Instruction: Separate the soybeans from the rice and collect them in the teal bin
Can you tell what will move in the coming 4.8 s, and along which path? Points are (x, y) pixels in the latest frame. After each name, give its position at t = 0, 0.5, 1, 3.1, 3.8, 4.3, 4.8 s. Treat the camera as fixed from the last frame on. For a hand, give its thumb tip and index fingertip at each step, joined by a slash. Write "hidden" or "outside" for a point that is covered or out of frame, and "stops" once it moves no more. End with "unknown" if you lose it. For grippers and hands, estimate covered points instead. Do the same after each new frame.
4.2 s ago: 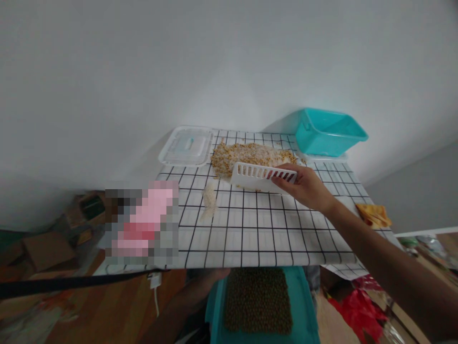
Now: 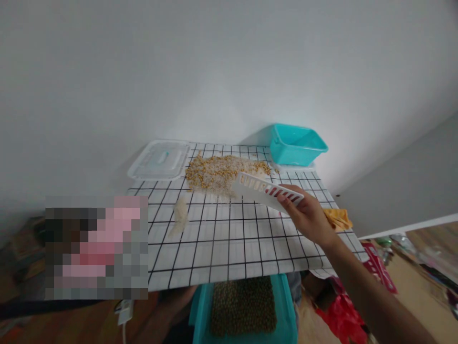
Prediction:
white slotted plastic scraper: (266, 193) (251, 191) (283, 191) (262, 172) (259, 183) (256, 192) (251, 200)
teal bin with soybeans: (245, 312) (239, 315) (236, 331) (238, 323) (242, 327) stops
left hand: (213, 271)/(213, 266) (211, 275)/(214, 269) (201, 295)/(215, 296) (212, 281)/(219, 288) (214, 280)/(222, 287) stops
right hand: (280, 198)/(274, 189) (262, 200)/(255, 191) (295, 201)/(292, 189) (273, 171)/(273, 167) (270, 184)/(272, 180) (268, 192)/(270, 190) (266, 201)/(267, 198)

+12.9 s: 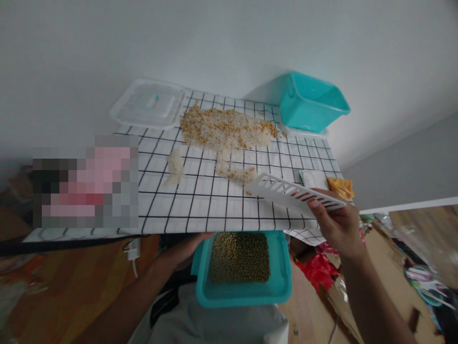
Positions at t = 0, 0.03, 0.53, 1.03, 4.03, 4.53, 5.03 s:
white slotted plastic scraper: (293, 194) (293, 194) (291, 212) (289, 225) (282, 227) (307, 185) (288, 164)
teal bin with soybeans: (243, 267) (243, 267) (244, 265) (243, 265) (236, 266) (234, 266) (233, 268)
left hand: (218, 232)/(224, 238) (218, 232)/(224, 238) (218, 230)/(223, 241) (220, 231)/(224, 238) (212, 232)/(214, 238) (211, 233)/(216, 239) (212, 233)/(215, 234)
right hand: (308, 203)/(303, 193) (308, 204)/(303, 194) (306, 221)/(302, 209) (302, 236)/(296, 226) (295, 236)/(287, 225) (323, 195)/(319, 185) (305, 163)/(300, 157)

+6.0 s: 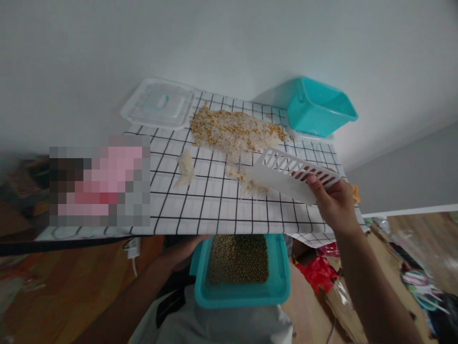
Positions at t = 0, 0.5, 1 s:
white slotted plastic scraper: (292, 176) (295, 186) (290, 190)
right hand: (309, 179)/(303, 173) (310, 189)/(304, 183) (306, 193)/(299, 188)

